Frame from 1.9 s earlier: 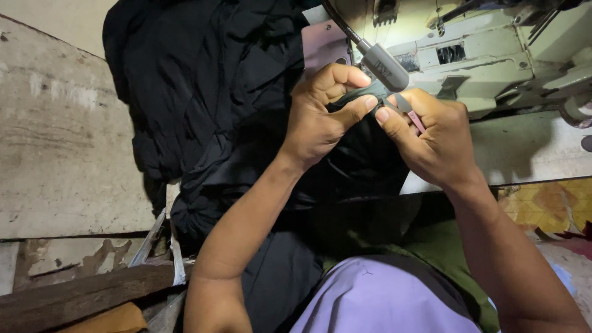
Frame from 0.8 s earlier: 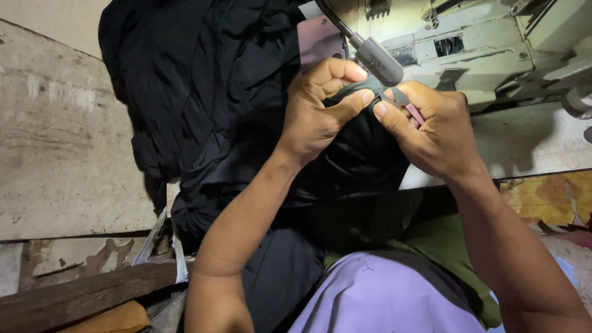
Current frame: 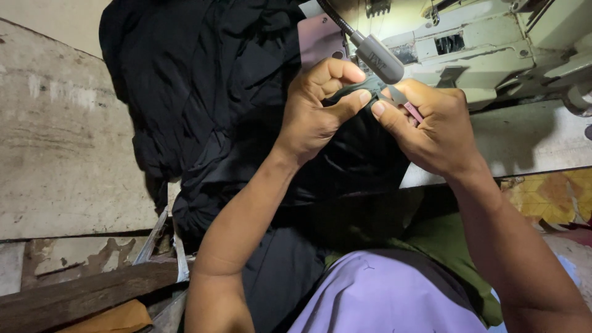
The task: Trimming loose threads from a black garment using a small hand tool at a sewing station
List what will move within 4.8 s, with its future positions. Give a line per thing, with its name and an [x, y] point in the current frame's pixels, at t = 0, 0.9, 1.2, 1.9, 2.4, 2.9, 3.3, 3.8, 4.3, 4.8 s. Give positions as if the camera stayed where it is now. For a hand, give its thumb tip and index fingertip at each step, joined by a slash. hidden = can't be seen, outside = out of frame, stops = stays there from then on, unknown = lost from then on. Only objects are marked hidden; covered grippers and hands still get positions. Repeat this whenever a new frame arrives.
pink-handled thread snips: [409, 107] [406, 106] [407, 104] [406, 104] [406, 105] [422, 101] [408, 109] [419, 106] [410, 113] [403, 146]
left hand: [367, 93]/[360, 84] [365, 94]/[358, 84] [363, 94]/[357, 81] [372, 104]/[368, 84] [362, 109]/[372, 92] [358, 104]/[363, 83] [371, 107]/[370, 85] [366, 102]/[366, 90] [368, 110]/[365, 80] [357, 100]/[347, 87]
right hand: [378, 103]/[412, 121] [377, 102]/[413, 120] [377, 98]/[407, 118] [378, 91]/[411, 103] [396, 97]/[410, 101] [405, 85]/[407, 90] [388, 99]/[387, 100] [396, 95]/[392, 93] [387, 108]/[394, 115] [381, 144]/[376, 143]

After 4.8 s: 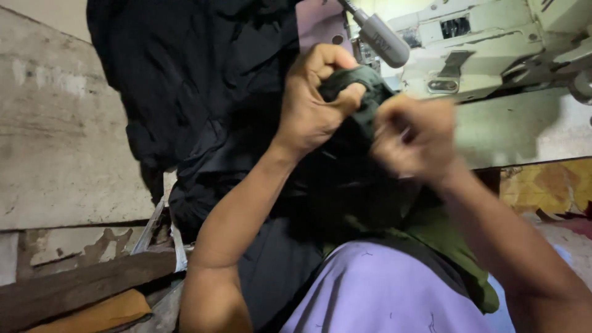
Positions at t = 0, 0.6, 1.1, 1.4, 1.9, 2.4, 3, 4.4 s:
pink-handled thread snips: [407, 134] [448, 73] [452, 66] [454, 63] [430, 87] [420, 96] [419, 93] [434, 87]
left hand: [360, 86]/[350, 71] [351, 78]/[349, 79] [349, 63]/[337, 85] [361, 73]/[362, 82] [375, 74]/[376, 73] [379, 80]/[378, 74] [379, 78]/[378, 82] [390, 96]/[377, 101]
right hand: [385, 132]/[379, 131] [406, 65]/[415, 72] [415, 61]/[419, 68] [417, 58]/[420, 63] [421, 73]/[424, 99] [397, 87]/[400, 100] [395, 83]/[401, 97] [414, 77]/[407, 90]

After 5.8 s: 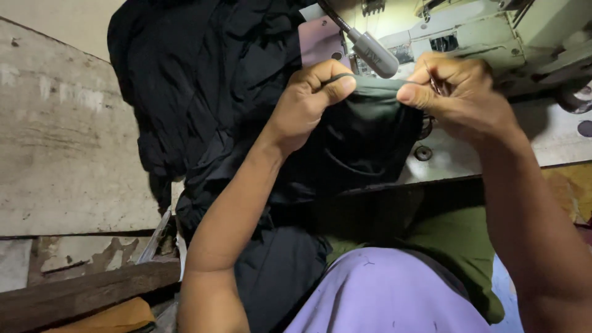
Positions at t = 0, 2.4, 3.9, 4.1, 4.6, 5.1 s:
pink-handled thread snips: [438, 87] [453, 123] [421, 97] [423, 97] [415, 100] [412, 111]
left hand: [353, 80]/[348, 95] [368, 101]/[367, 102] [343, 89]/[368, 101] [340, 77]/[354, 93] [342, 113]/[345, 103] [368, 87]/[367, 80]
right hand: [402, 94]/[415, 98] [420, 102]/[414, 101] [388, 104]/[390, 86] [385, 88]/[393, 84] [396, 75]/[397, 79] [377, 91]/[389, 92]

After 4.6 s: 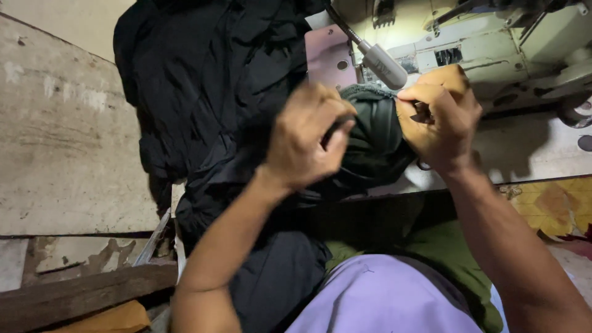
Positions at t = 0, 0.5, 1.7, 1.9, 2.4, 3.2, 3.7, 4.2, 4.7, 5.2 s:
pink-handled thread snips: [422, 113] [419, 124] [413, 111] [413, 111] [408, 117] [426, 105] [429, 101] [429, 122] [423, 130] [428, 125]
left hand: [349, 124]/[353, 114] [375, 98]/[373, 91] [377, 103]/[374, 87] [377, 98]/[370, 80] [374, 94]/[362, 80] [380, 102]/[361, 96] [376, 102]/[354, 92] [375, 105]/[352, 98] stops
right hand: [403, 88]/[404, 92] [385, 103]/[397, 104] [394, 94]/[395, 103] [390, 95]/[394, 101] [386, 99]/[398, 109] [396, 89]/[415, 112] [398, 87]/[403, 106] [395, 103]/[395, 96] [396, 105]/[398, 112] [398, 104]/[404, 109]

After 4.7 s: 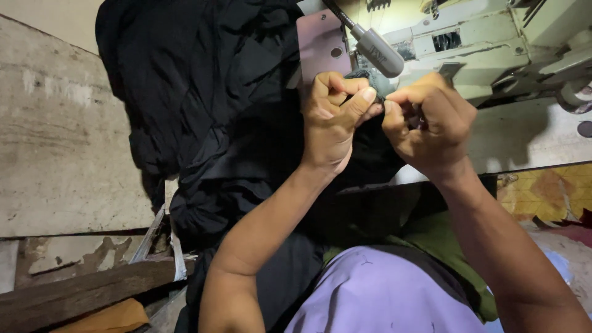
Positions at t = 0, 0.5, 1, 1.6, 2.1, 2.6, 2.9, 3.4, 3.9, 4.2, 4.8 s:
pink-handled thread snips: [421, 120] [426, 115] [427, 111] [445, 99] [426, 105] [424, 123] [417, 141] [417, 147] [414, 142] [414, 141] [422, 130]
left hand: [369, 93]/[345, 89] [371, 91]/[346, 87] [382, 94]/[357, 85] [382, 90]/[351, 90] [386, 98]/[354, 99] [363, 89]/[359, 77] [370, 105]/[372, 106] [357, 120]/[366, 114] [356, 119]/[365, 125] [361, 118]/[367, 116] [357, 106]/[360, 107]
right hand: [392, 94]/[394, 102] [394, 94]/[401, 99] [394, 90]/[399, 96] [414, 83]/[412, 84] [408, 92]/[408, 98] [400, 100]/[403, 100] [395, 117]/[400, 109] [398, 122]/[405, 118] [402, 116]/[394, 109] [399, 116]/[393, 113] [405, 104]/[396, 105]

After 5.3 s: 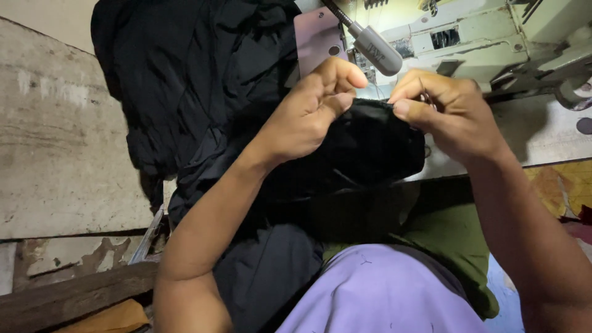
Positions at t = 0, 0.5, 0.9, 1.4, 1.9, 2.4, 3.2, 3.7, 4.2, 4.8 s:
pink-handled thread snips: [428, 102] [430, 97] [426, 98] [427, 99] [420, 99] [422, 95] [431, 94] [425, 87] [433, 88] [441, 93]
left hand: [351, 94]/[363, 89] [361, 111]/[353, 91] [369, 101]/[375, 94] [371, 87]/[356, 103] [366, 81]/[336, 103] [372, 95]/[369, 104] [371, 100]/[371, 103] [366, 108]/[372, 105] [368, 110]/[369, 107] [380, 111]/[379, 110]
right hand: [398, 106]/[396, 112] [404, 93]/[403, 100] [398, 95]/[400, 100] [386, 114]/[386, 87] [390, 105]/[391, 102] [393, 95]/[422, 114] [401, 102]/[396, 104] [402, 90]/[404, 102] [403, 93]/[413, 107] [406, 94]/[415, 108]

